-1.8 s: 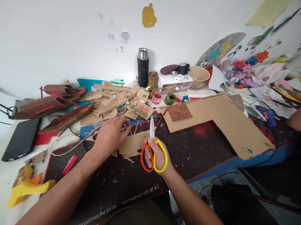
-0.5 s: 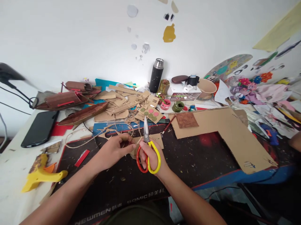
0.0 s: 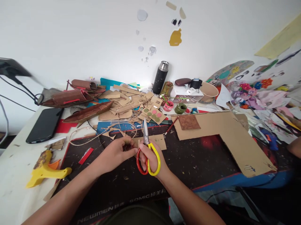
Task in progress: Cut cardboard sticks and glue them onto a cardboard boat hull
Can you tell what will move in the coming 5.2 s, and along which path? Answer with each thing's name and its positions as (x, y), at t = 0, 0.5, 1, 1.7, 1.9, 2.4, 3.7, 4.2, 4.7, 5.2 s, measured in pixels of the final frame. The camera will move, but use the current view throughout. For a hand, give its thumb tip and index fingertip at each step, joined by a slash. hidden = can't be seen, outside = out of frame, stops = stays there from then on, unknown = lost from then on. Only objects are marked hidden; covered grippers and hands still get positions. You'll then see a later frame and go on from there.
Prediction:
red and yellow handled scissors: (147, 146) (150, 146) (154, 149) (150, 135) (150, 133) (148, 135) (146, 140) (146, 139) (147, 141) (146, 143)
short twine piece: (139, 144) (142, 145) (146, 148) (143, 129) (142, 128) (140, 131) hidden hidden hidden hidden
left hand: (139, 148)/(135, 150) (128, 136)/(132, 138) (131, 137)/(134, 139) (144, 136)/(139, 142) (144, 137)/(138, 144) (142, 137)/(138, 144) (142, 135)/(137, 136) (141, 138)/(137, 139) (143, 142)/(139, 141) (143, 138)/(138, 140)
right hand: (140, 143)/(139, 147) (143, 144)/(143, 149) (148, 146)/(147, 151) (144, 129)/(143, 135) (144, 128)/(143, 133) (142, 129)/(141, 135) (138, 137)/(139, 140) (138, 137)/(139, 140) (138, 141)/(137, 148) (139, 140)/(143, 154)

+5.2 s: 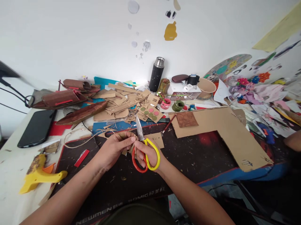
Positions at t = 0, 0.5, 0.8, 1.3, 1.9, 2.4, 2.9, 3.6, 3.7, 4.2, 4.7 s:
red and yellow handled scissors: (142, 142) (142, 143) (142, 143) (146, 139) (148, 138) (147, 141) (146, 141) (147, 137) (146, 137) (144, 135) (141, 134)
left hand: (138, 138)/(134, 139) (137, 139)/(134, 138) (137, 139)/(134, 139) (140, 142)/(136, 144) (140, 141)/(134, 146) (143, 144)/(137, 150) (140, 146)/(138, 150) (135, 142)/(132, 150) (134, 141)/(132, 147) (134, 150)/(131, 155) (135, 150)/(133, 155)
right hand: (134, 140)/(140, 154) (133, 141)/(138, 151) (134, 142)/(136, 150) (139, 137)/(139, 139) (141, 137)/(140, 139) (139, 140)/(137, 141) (136, 142)/(138, 145) (137, 137)/(139, 139) (137, 137)/(138, 139) (133, 136)/(136, 138) (132, 134)/(134, 138)

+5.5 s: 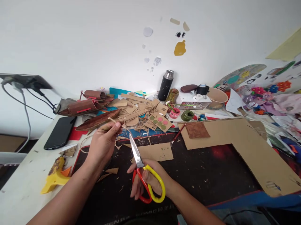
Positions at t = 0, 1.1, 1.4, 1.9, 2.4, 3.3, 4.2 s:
red and yellow handled scissors: (141, 167) (132, 162) (132, 161) (133, 161) (133, 161) (132, 164) (171, 157)
long twine string: (86, 138) (90, 140) (92, 140) (95, 140) (94, 140) (94, 141) (106, 145)
left hand: (121, 124)/(118, 126) (122, 134)/(124, 136) (123, 136)/(125, 139) (124, 137)/(126, 138) (124, 138)/(126, 139) (124, 139)/(125, 144) (146, 138)/(144, 139)
right hand: (144, 171)/(128, 172) (129, 158)/(118, 166) (129, 157)/(120, 167) (129, 156)/(121, 167) (129, 157)/(122, 168) (127, 161)/(122, 173) (170, 151)/(161, 160)

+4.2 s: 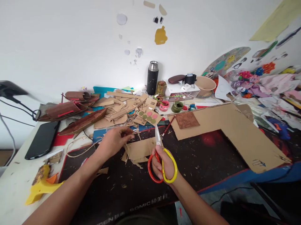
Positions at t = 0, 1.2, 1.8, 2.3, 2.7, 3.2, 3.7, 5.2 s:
long twine string: (92, 146) (92, 147) (110, 137) (111, 137) (110, 137) (104, 153) (103, 156) (92, 165)
left hand: (134, 134)/(133, 135) (132, 131)/(135, 130) (111, 127)/(110, 128) (107, 134)/(110, 133) (107, 135)/(109, 137) (102, 144)/(102, 142) (105, 148)/(108, 145) (136, 178)/(137, 179)
right hand: (158, 144)/(151, 154) (154, 145)/(149, 155) (152, 146)/(148, 154) (152, 146)/(148, 155) (152, 146)/(147, 156) (151, 146)/(147, 155) (151, 146)/(147, 156) (149, 151)/(147, 159)

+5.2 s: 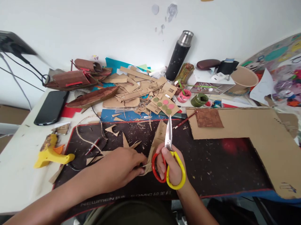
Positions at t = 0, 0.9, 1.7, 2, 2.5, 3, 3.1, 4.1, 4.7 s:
red and yellow handled scissors: (168, 150) (172, 158) (185, 135) (189, 133) (187, 143) (180, 136) (180, 135) (175, 139) (173, 140)
long twine string: (96, 146) (99, 151) (100, 150) (100, 150) (104, 135) (100, 124) (100, 124) (103, 138) (99, 140)
small rectangular cardboard sheet: (157, 142) (173, 150) (187, 147) stops
left hand: (141, 169)/(141, 169) (147, 158)/(151, 162) (133, 163)/(134, 166) (134, 166)/(136, 169) (132, 154)/(133, 156) (137, 126)/(140, 117) (138, 128)/(142, 120) (138, 158)/(138, 159) (141, 147)/(138, 150)
right hand: (162, 146)/(157, 154) (164, 153)/(159, 161) (181, 127)/(174, 133) (186, 126)/(179, 131) (182, 138)/(176, 143) (174, 131)/(168, 136) (174, 129)/(169, 135) (169, 133)/(164, 138) (167, 133)/(163, 139)

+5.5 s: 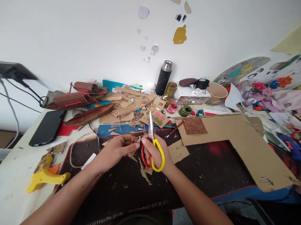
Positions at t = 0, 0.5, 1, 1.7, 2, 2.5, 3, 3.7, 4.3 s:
red and yellow handled scissors: (151, 139) (151, 140) (150, 142) (150, 140) (151, 140) (150, 139) (150, 137) (151, 138) (139, 160)
long twine string: (78, 167) (77, 167) (77, 167) (76, 166) (76, 166) (78, 165) (77, 166) (75, 165) (69, 147)
left hand: (142, 143)/(137, 148) (146, 148)/(137, 151) (146, 149)/(137, 153) (142, 145)/(139, 150) (141, 146)/(140, 151) (142, 145)/(139, 150) (144, 144)/(140, 149) (140, 140)/(133, 143) (116, 112)/(110, 116)
right hand: (141, 137)/(142, 141) (140, 140)/(141, 143) (139, 142)/(141, 144) (139, 138)/(141, 141) (139, 139)/(141, 141) (139, 138)/(141, 141) (139, 135)/(141, 139) (142, 134)/(140, 139) (144, 157)/(126, 165)

